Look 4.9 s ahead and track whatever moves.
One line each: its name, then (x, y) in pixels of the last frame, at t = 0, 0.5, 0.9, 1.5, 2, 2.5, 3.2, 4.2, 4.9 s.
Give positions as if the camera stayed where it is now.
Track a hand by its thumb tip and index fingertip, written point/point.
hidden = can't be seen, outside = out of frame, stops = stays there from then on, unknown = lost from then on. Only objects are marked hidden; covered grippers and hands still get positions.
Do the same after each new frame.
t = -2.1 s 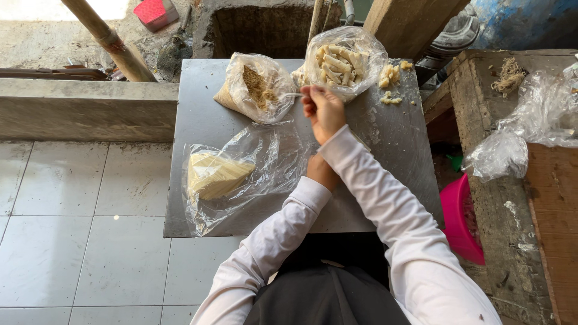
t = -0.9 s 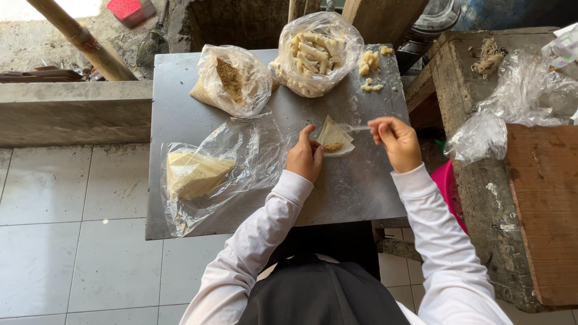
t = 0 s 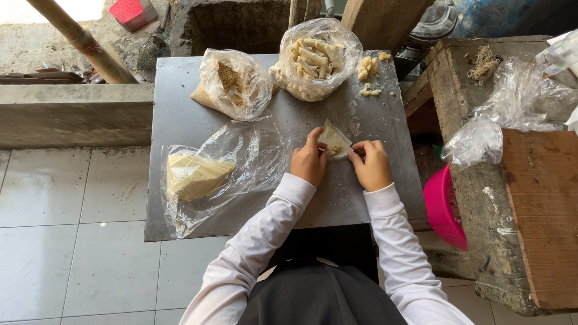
thin triangular pastry wrapper: (334, 143) (334, 137) (331, 138) (330, 137) (327, 139) (328, 138) (323, 131) (315, 118) (318, 119)
left hand: (324, 152)/(320, 130) (328, 150)/(325, 131) (323, 151)/(330, 138) (326, 144)/(329, 134) (324, 142)/(324, 131) (321, 136)/(325, 127) (319, 120)/(305, 99) (316, 122)/(307, 107) (319, 124)/(307, 106)
right hand: (351, 150)/(356, 147) (336, 153)/(334, 147) (336, 156)/(336, 148) (333, 147)/(335, 139) (331, 144)/(334, 139) (329, 143)/(334, 137) (320, 115)/(330, 111) (382, 80)/(369, 70) (347, 114)/(334, 110)

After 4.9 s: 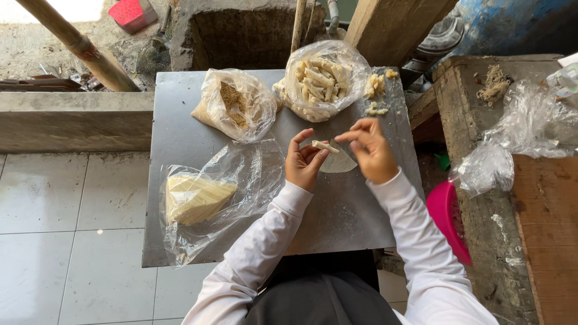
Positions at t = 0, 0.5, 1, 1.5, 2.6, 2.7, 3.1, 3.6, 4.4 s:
small clear plastic spoon: hidden hidden hidden hidden (256, 102) (257, 100) (268, 98) (354, 148) (336, 133)
left hand: (325, 152)/(312, 131) (324, 154)/(307, 134) (322, 154)/(305, 133) (324, 168)/(319, 159) (330, 172)/(322, 162) (330, 173)/(322, 162) (330, 175)/(322, 161) (321, 170)/(313, 146) (322, 165)/(314, 143)
right hand: (355, 144)/(342, 140) (347, 156)/(329, 150) (333, 157)/(334, 146) (257, 130)/(262, 106) (259, 95)/(257, 102) (263, 93)/(260, 101) (294, 92)/(285, 98) (385, 145)/(376, 149) (374, 140)/(361, 141)

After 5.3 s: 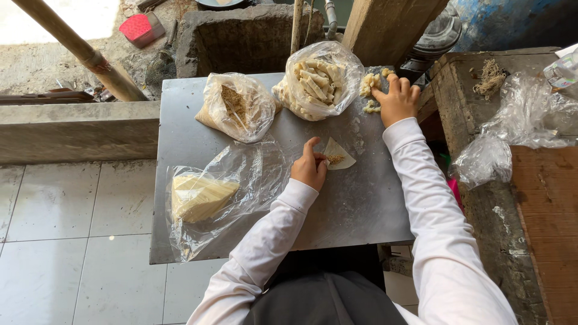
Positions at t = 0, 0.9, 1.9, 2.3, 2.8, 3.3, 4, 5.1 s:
thin triangular pastry wrapper: (337, 156) (336, 154) (333, 153) (333, 154) (329, 152) (329, 150) (329, 149) (324, 138)
left hand: (323, 162)/(316, 139) (324, 162)/(317, 138) (321, 167)/(326, 141) (326, 163)/(331, 148) (328, 154)/(324, 137) (323, 150)/(325, 138) (324, 146)/(319, 131) (313, 151)/(306, 136)
right hand: (382, 96)/(373, 90) (349, 141)/(337, 135) (337, 164)/(335, 157) (336, 171)/(332, 159) (331, 154)/(336, 147) (332, 152)/(338, 150) (331, 149)/(338, 146) (325, 143)/(328, 134)

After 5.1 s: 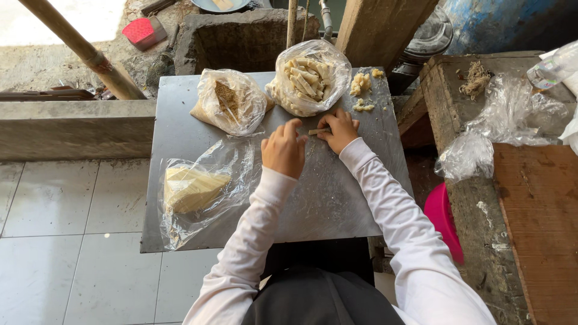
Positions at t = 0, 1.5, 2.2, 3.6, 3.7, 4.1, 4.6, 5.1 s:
clear plastic bag of pastry wrappers: (206, 188) (186, 201) (182, 202) (208, 198) stops
stack of triangular pastry wrappers: hidden hidden hidden (350, 181) (331, 182) (273, 181) (267, 165) (287, 161)
thin triangular pastry wrapper: hidden hidden hidden (320, 229) (320, 229) (320, 229) (321, 168) (325, 146)
left hand: (305, 138)/(298, 124) (151, 255)/(145, 236) (154, 256)/(137, 230) (313, 208)/(294, 170) (310, 202)/(312, 169) (267, 178)/(280, 163) (262, 163)/(272, 152) (283, 158)/(295, 148)
right hand: (319, 136)/(322, 128) (176, 200)/(164, 194) (169, 212)/(163, 200) (373, 169)/(365, 160) (347, 174)/(343, 165) (302, 216)/(310, 197) (340, 164)/(336, 162) (343, 158)/(342, 147)

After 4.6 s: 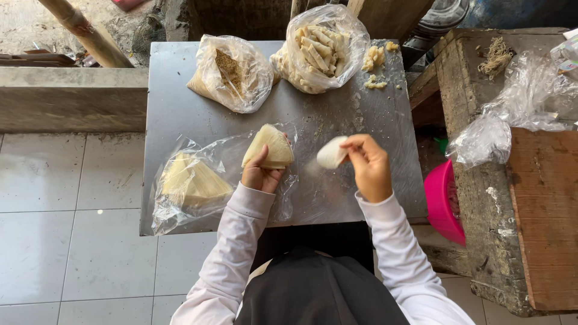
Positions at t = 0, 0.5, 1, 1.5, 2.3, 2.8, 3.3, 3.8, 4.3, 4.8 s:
stack of triangular pastry wrappers: (269, 148) (292, 145) (310, 148) (317, 161) (320, 162) (319, 162) (319, 162) (319, 171) (303, 168) (303, 164)
thin triangular pastry wrapper: (331, 153) (335, 129) (344, 119) stops
thin triangular pastry wrapper: hidden hidden hidden hidden hidden hidden (330, 171) (326, 151) (338, 134) (337, 135)
left hand: (264, 147)/(274, 134) (288, 142)/(299, 130) (271, 147)/(325, 137) (292, 132)/(331, 148) (325, 187)/(344, 154) (326, 188)/(343, 153) (330, 189)/(347, 155) (327, 164)/(337, 160) (303, 162)/(314, 156) (304, 159)/(314, 152)
right hand: (348, 147)/(344, 145) (349, 139)/(349, 129) (309, 172)/(309, 149) (338, 181)/(329, 166) (339, 182)/(336, 173) (339, 181)/(334, 175) (336, 174)/(335, 171) (335, 160)/(335, 155) (342, 142)/(339, 135) (334, 150)/(334, 140)

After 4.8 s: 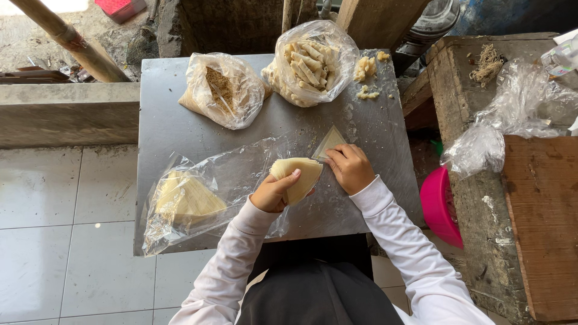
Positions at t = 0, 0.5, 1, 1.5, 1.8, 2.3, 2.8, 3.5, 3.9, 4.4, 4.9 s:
stack of triangular pastry wrappers: (297, 177) (309, 176) (308, 184) (307, 189) (297, 183) (300, 181) (309, 177) (304, 191) (301, 189) (302, 187) (312, 178)
thin triangular pastry wrapper: hidden hidden hidden (352, 126) (332, 148) (332, 146) (332, 152) (332, 152) hidden hidden hidden
thin triangular pastry wrapper: hidden hidden hidden hidden hidden hidden hidden (345, 139) (333, 153) stops
left hand: (297, 172)/(308, 164) (293, 149)/(326, 163) (302, 164)/(326, 171) (309, 191)/(318, 178) (299, 184)/(307, 171) (302, 178)/(313, 168) (289, 149)/(324, 163) (309, 190)/(321, 180) (304, 187)/(318, 180) (306, 184)/(320, 177) (297, 152)/(326, 164)
right hand: (328, 161)/(328, 151) (318, 198)/(312, 183) (321, 189)/(316, 187) (354, 136)/(355, 131) (337, 159)/(332, 152) (328, 165)/(327, 154) (320, 190)/(315, 182) (347, 149)/(347, 145) (338, 166)/(330, 161) (333, 173)/(328, 167) (318, 201)/(316, 187)

